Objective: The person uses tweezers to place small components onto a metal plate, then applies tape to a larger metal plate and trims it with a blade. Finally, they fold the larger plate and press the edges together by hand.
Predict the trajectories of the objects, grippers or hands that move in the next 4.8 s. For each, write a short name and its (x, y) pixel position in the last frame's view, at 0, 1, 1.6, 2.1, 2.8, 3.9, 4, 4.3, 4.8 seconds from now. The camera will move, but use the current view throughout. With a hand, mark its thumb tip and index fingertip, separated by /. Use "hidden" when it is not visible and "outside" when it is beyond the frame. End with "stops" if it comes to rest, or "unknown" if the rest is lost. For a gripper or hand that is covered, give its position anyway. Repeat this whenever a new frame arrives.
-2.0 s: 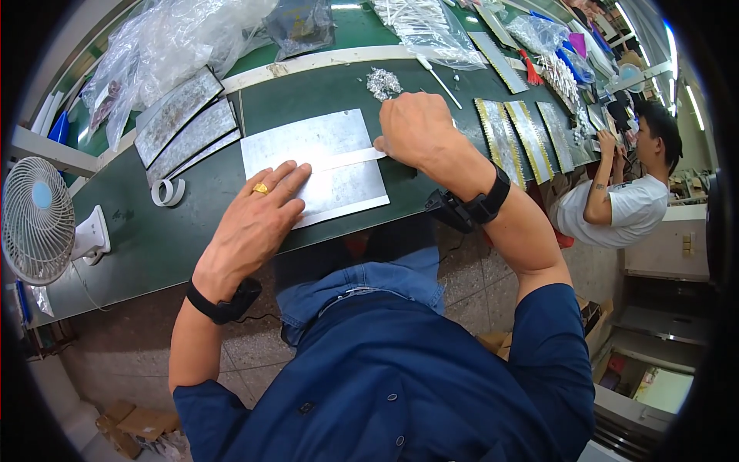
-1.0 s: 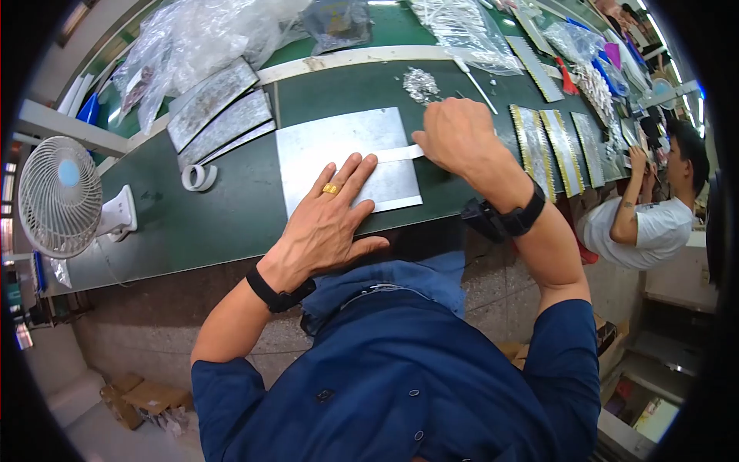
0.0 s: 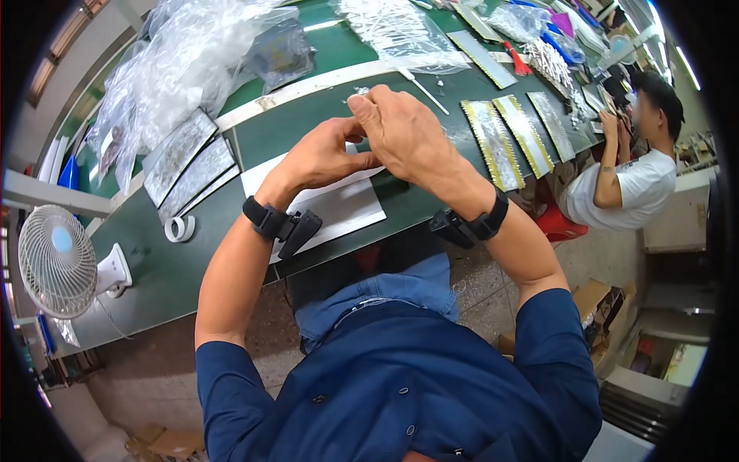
white tape roll with yellowish core: (354, 146) (415, 149) (416, 147) (415, 148) (419, 144) stops
flat black blade: hidden hidden (447, 195) (387, 205) (375, 171) (376, 173) (376, 172) (374, 171) (378, 178)
left hand: (378, 162)/(376, 141) (387, 174)/(390, 153) (396, 170)/(396, 155) (402, 156)/(405, 151) (407, 157)/(409, 151) stops
right hand: (351, 108)/(367, 106) (446, 156)/(448, 154) (462, 212)/(461, 200) (400, 216)/(404, 209) (384, 186)/(391, 193) (383, 185)/(391, 195) (383, 185)/(391, 195) (381, 187)/(390, 195) (385, 193)/(395, 203)

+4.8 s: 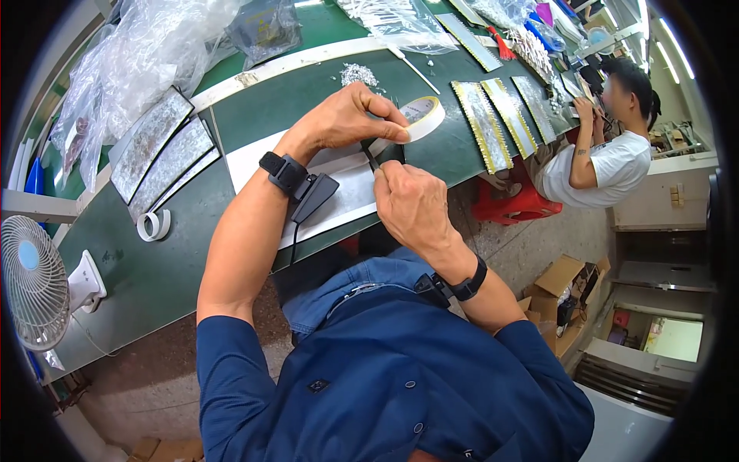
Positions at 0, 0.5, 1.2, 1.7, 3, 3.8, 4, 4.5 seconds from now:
metal plate with one taped edge: (247, 163) (247, 163) (247, 163) (247, 163) (247, 163) (288, 175) (289, 176) (289, 183)
metal plate with two taped edges: (346, 192) (346, 192) (346, 192) (346, 192) (346, 192) (352, 242) (349, 245) (343, 248)
white tape roll with yellowish core: (418, 119) (416, 118) (414, 116) (419, 115) (427, 149) (418, 247) (412, 243) (411, 242)
flat black blade: (369, 157) (374, 164) (383, 184) (434, 139) (433, 133) stops
left hand: (404, 139)/(405, 131) (400, 143)/(394, 140) (398, 136)/(395, 135) (396, 121)/(400, 119) (358, 133)/(352, 132) (360, 217)/(349, 210) (357, 219)/(343, 214) (366, 217)/(354, 215)
right hand: (378, 172)/(389, 183) (381, 181)/(392, 192) (388, 202)/(396, 210) (437, 157)/(439, 151) (409, 155)/(427, 142) (411, 244)/(410, 256) (408, 243)/(405, 255) (396, 232)/(402, 253)

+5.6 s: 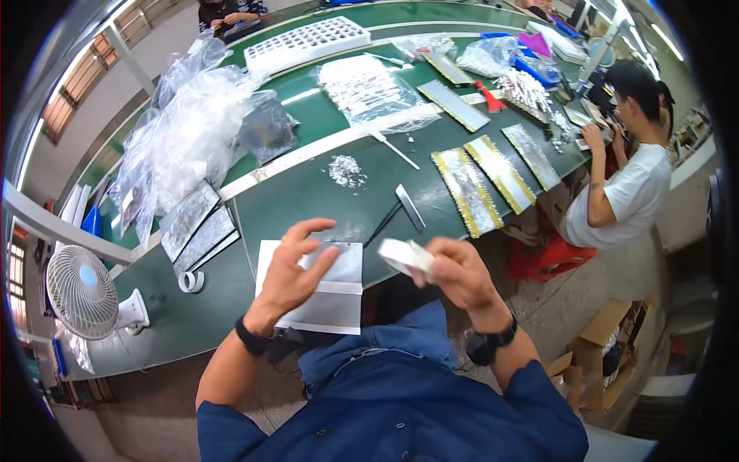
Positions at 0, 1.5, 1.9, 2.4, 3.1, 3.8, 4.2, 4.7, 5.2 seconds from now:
white tape roll with yellowish core: (408, 260) (318, 126) stops
flat black blade: (410, 208) (410, 208) (410, 208) (414, 205) (334, 260) (326, 248) (323, 242) (324, 249) (296, 256)
left hand: (340, 259)/(334, 253) (275, 294)/(250, 280) (286, 337)/(252, 292) (293, 332)/(262, 299) (292, 329)/(269, 327) (332, 337)/(297, 325) (381, 349)/(359, 333) (296, 328)/(280, 318) (295, 325)/(243, 296)
right hand: (431, 264)/(419, 270) (313, 131)/(322, 122) (415, 221)/(423, 209) (418, 216)/(428, 211) (348, 253)/(351, 258) (332, 241)/(335, 246) (325, 235)/(325, 242) (329, 244)/(329, 249) (311, 252)/(316, 256)

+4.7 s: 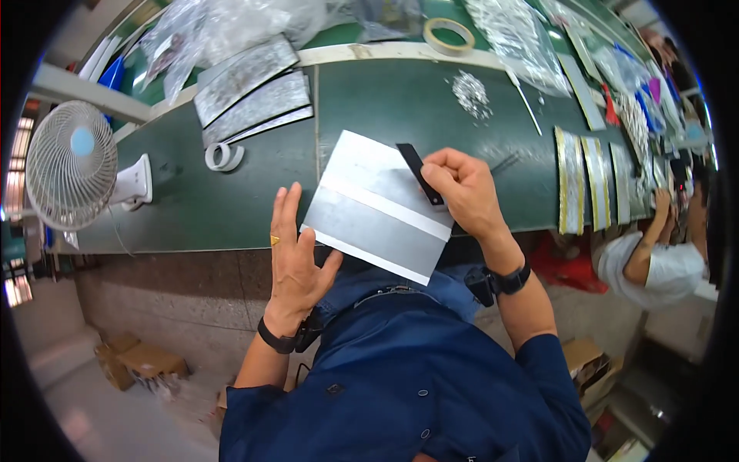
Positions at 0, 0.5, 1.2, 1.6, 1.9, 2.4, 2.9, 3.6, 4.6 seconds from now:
flat black blade: (419, 173) (363, 167) (319, 161) (367, 145) (360, 159) (328, 170) (326, 171) (327, 169) (323, 176)
left hand: (339, 248)/(329, 234) (344, 248)/(303, 204) (330, 242)/(320, 227) (322, 237)/(306, 240) (316, 236)/(299, 240) (323, 241)/(308, 240) stops
right hand: (422, 168)/(417, 173) (398, 168)/(400, 175) (368, 162)/(379, 168) (391, 148)/(396, 159) (375, 164)/(384, 168) (360, 179)/(370, 179) (361, 180)/(372, 180) (358, 183)/(372, 182) (358, 191)/(374, 190)

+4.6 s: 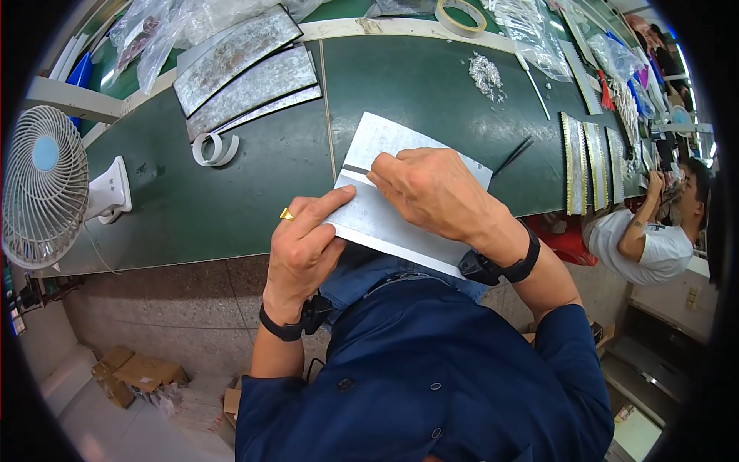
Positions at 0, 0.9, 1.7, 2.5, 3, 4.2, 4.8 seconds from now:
flat black blade: (357, 170) (379, 180) (391, 186) (401, 193) (397, 188) (429, 204) (431, 203)
left hand: (339, 236)/(326, 239) (337, 235)/(326, 238) (334, 234)/(325, 242) (334, 232)/(324, 243) (334, 234)/(323, 242) (332, 235)/(322, 243) (351, 225)/(350, 227)
right hand: (378, 181)/(396, 179) (398, 193)/(410, 191) (405, 201)/(417, 197) (419, 210)/(428, 207) (413, 205)/(424, 202) (442, 220)/(453, 220) (435, 210)/(445, 207)

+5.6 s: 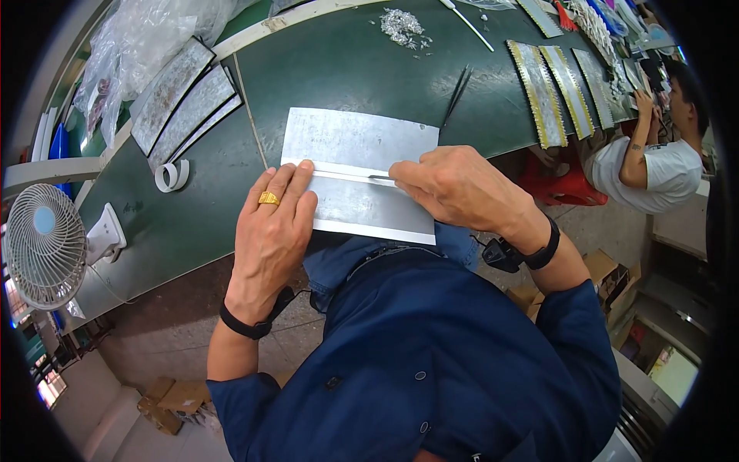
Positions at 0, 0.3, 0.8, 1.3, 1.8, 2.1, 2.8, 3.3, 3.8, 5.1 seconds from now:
metal plate with one taped edge: (359, 142) (359, 142) (359, 142) (359, 142) (359, 142) (360, 140) (347, 136) (312, 99) (271, 67) (197, 92)
metal plate with two taped edges: (358, 209) (358, 209) (358, 209) (358, 209) (358, 209) (356, 206) (332, 216) (301, 176) (274, 195) (281, 38)
flat black blade: (381, 178) (413, 184) (479, 185) (331, 62) (263, 34) (265, 19) (265, 19) (265, 19) hidden hidden
left hand: (300, 203)/(299, 203) (298, 205)/(296, 206) (288, 195)/(293, 190) (299, 209)/(298, 205) (315, 210)/(309, 210) (305, 204)/(299, 208) (279, 204)/(268, 218) (234, 155)/(220, 143) (237, 190)/(211, 185) (201, 29)/(170, 25)
right hand: (408, 187)/(406, 178) (426, 192)/(427, 184) (462, 195)/(465, 189) (345, 70)/(347, 73) (316, 42)/(318, 35) (381, 102)/(389, 101) (359, 116)/(355, 123) (327, 77)/(316, 88) (277, 48)/(277, 58) (352, 49)/(345, 42)

